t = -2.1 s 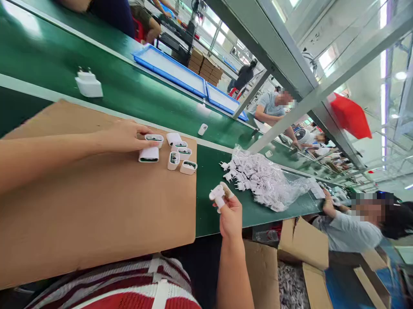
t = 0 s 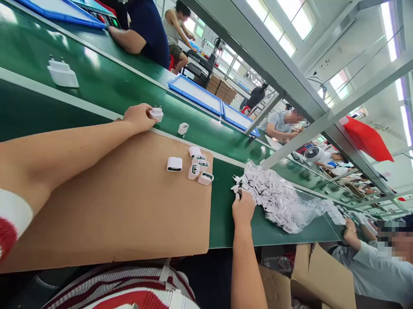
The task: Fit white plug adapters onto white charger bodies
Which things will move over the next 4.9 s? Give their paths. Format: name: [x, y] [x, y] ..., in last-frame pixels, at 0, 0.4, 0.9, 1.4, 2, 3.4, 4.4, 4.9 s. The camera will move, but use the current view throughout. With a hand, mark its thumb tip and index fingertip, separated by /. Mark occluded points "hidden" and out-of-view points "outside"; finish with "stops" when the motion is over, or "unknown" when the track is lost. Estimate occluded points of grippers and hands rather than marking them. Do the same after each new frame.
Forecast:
white charger body: [156, 116] [146, 115] [146, 115] [146, 115] [146, 115] hidden hidden hidden
white charger body: [183, 129] [179, 126] [188, 192] [173, 194] hidden [81, 85] stops
white charger body: [174, 164] [174, 164] [174, 164] [174, 164] [174, 164] [177, 178] [165, 181] [170, 182]
white two-pin plug adapter: [157, 112] [147, 109] [147, 109] [147, 109] [147, 109] hidden hidden hidden
white two-pin plug adapter: [237, 192] [240, 189] [210, 209] [187, 197] [184, 197] [78, 79] stops
white two-pin plug adapter: hidden hidden hidden hidden hidden [218, 187] [167, 178] [176, 180]
left hand: [165, 119]/[154, 115] [190, 129]/[175, 122] [182, 198]/[187, 193] [183, 203]/[181, 202] unknown
right hand: [239, 196]/[237, 191] [239, 191]/[237, 189] [213, 210]/[206, 206] [197, 202]/[186, 191] [188, 202]/[186, 195] [218, 186]/[215, 182] [190, 185]/[180, 184] [184, 186]/[179, 182]

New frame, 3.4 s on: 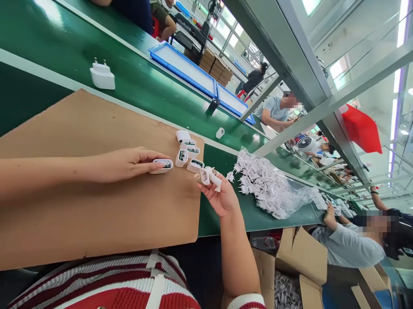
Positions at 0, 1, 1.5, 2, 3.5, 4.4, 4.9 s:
white charger body: [161, 166] [145, 169] [151, 169] [143, 94] [66, 60] [66, 60] hidden
white charger body: [220, 133] [220, 133] [220, 133] [220, 133] [155, 180] [140, 179] [164, 166]
white two-pin plug adapter: [206, 176] [145, 165] [158, 168] [144, 89] [62, 47] [62, 47] hidden
white two-pin plug adapter: hidden hidden hidden [229, 175] [173, 181] [151, 179] [165, 162]
left hand: [167, 163]/[166, 160] [159, 174]/[158, 177] [161, 178]/[163, 172] [152, 100]/[140, 90] [169, 192]/[167, 186] [169, 188]/[164, 191] [169, 169]/[165, 164]
right hand: [207, 175]/[205, 170] [176, 174]/[164, 172] [169, 175]/[163, 170] [228, 181]/[228, 174] [185, 187]/[185, 174] [179, 187]/[172, 184] [213, 174]/[214, 166]

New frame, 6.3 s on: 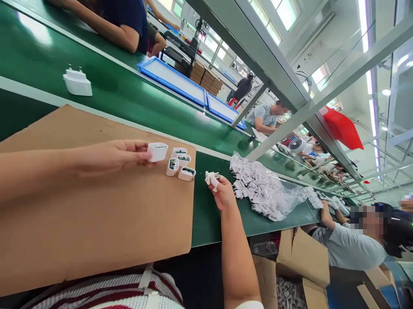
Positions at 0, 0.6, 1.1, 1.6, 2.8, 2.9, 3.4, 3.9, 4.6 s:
white charger body: [157, 152] [151, 186] [133, 185] [133, 183] [126, 104] [124, 100] [92, 92] stops
white charger body: [180, 151] [180, 151] [180, 151] [180, 151] [180, 151] [180, 151] [182, 151] [171, 142] [164, 196]
white two-pin plug adapter: [211, 179] [148, 181] [130, 180] [143, 182] [125, 99] [123, 92] [90, 82] stops
white two-pin plug adapter: hidden hidden hidden hidden [220, 180] [216, 178] [212, 183] [212, 187] [212, 187]
white two-pin plug adapter: hidden hidden hidden hidden hidden hidden hidden [225, 180] [164, 191]
left hand: [157, 152]/[162, 155] [158, 196]/[167, 187] [158, 193]/[161, 196] [159, 191]/[158, 196] [143, 102]/[126, 107] [144, 101]/[125, 99] [188, 150]/[181, 151] [177, 143]/[172, 139] [165, 203]/[172, 199]
right hand: [208, 177]/[211, 175] [173, 190]/[167, 183] [173, 188]/[155, 182] [170, 189]/[164, 194] [218, 180]/[218, 177] [217, 183]/[217, 178] [210, 183]/[221, 179] [222, 179]/[227, 175] [172, 203]/[183, 190]

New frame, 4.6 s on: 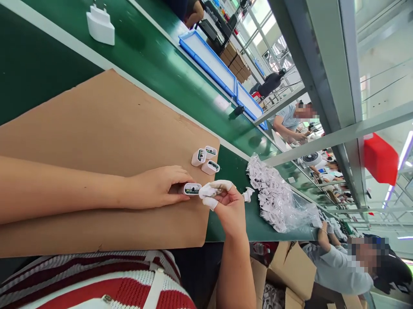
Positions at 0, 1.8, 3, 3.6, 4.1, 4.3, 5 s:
white charger body: [192, 189] [179, 187] [184, 90] [177, 86] stops
white charger body: [199, 157] [199, 157] [199, 157] [202, 159] [199, 163] [193, 185] [182, 186]
white two-pin plug adapter: [206, 192] [175, 181] [186, 85] [177, 75] stops
white two-pin plug adapter: hidden hidden [241, 192] [249, 203] [226, 206] [214, 198] [188, 186]
left hand: [191, 196]/[195, 191] [191, 196]/[184, 198] [187, 101]/[175, 89] [205, 165]/[208, 151] [198, 170]/[195, 159] [192, 191]/[194, 179] [192, 191]/[186, 191]
right hand: [200, 199]/[210, 187] [199, 189]/[192, 184] [229, 190]/[234, 183] [228, 193]/[230, 184] [211, 196]/[214, 188] [209, 190]/[207, 183] [201, 190]/[195, 194]

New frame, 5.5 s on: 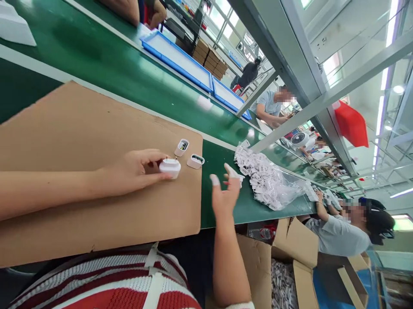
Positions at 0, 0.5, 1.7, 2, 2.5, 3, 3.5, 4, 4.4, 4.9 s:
white charger body: [170, 170] [123, 77] [28, 33] [28, 33] [28, 33] [28, 33] hidden hidden hidden hidden
white charger body: [182, 147] [182, 147] [159, 174] [145, 171] [142, 171] [140, 171] [162, 121] [146, 101] [129, 80] [129, 80]
white charger body: hidden hidden [198, 120] [198, 120] [198, 120] [198, 120] [198, 120] [198, 120] [189, 117] [170, 173]
white two-pin plug adapter: [170, 164] [122, 65] [20, 17] [20, 17] [20, 17] hidden hidden hidden hidden hidden
white two-pin plug adapter: hidden [233, 183] [156, 170] [126, 160] [128, 159] [134, 165] [162, 117] [146, 94] [129, 71] [129, 71]
white two-pin plug adapter: hidden hidden hidden hidden hidden hidden hidden [237, 179] [235, 179] [200, 183]
left hand: [175, 173]/[171, 165] [145, 83]/[128, 83] [168, 184]/[168, 176] [165, 181]/[161, 181] unknown
right hand: [212, 177]/[219, 168] [229, 181]/[229, 178] [181, 181]/[175, 175] [176, 178]/[165, 174] [176, 180]/[167, 184] [177, 180]/[169, 180] [226, 178]/[232, 171] [232, 178]/[238, 174] [234, 179]/[235, 173] [202, 184]/[204, 177]

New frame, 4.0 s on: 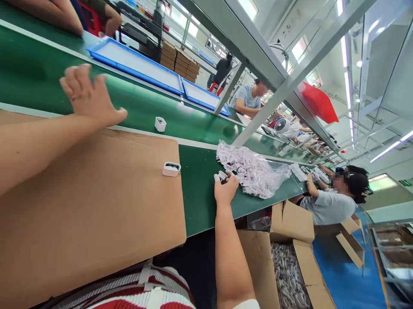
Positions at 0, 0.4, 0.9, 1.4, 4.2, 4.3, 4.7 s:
white charger body: [82, 117] [47, 96] [47, 96] [47, 96] hidden hidden hidden
white charger body: [160, 124] [151, 124] [137, 189] [138, 189] hidden hidden [12, 72]
white two-pin plug adapter: [76, 108] [42, 85] [42, 85] [42, 85] hidden hidden hidden
white two-pin plug adapter: [221, 177] [218, 178] [179, 190] [165, 186] hidden hidden [4, 57]
left hand: [143, 112]/[118, 92] [159, 128]/[154, 120] [152, 198]/[149, 188] [148, 196]/[146, 197] unknown
right hand: [217, 177]/[223, 172] [216, 178]/[217, 171] [177, 192]/[181, 183] [164, 188]/[160, 183] [230, 173]/[230, 171] [227, 173]/[224, 168] [205, 173]/[205, 166]

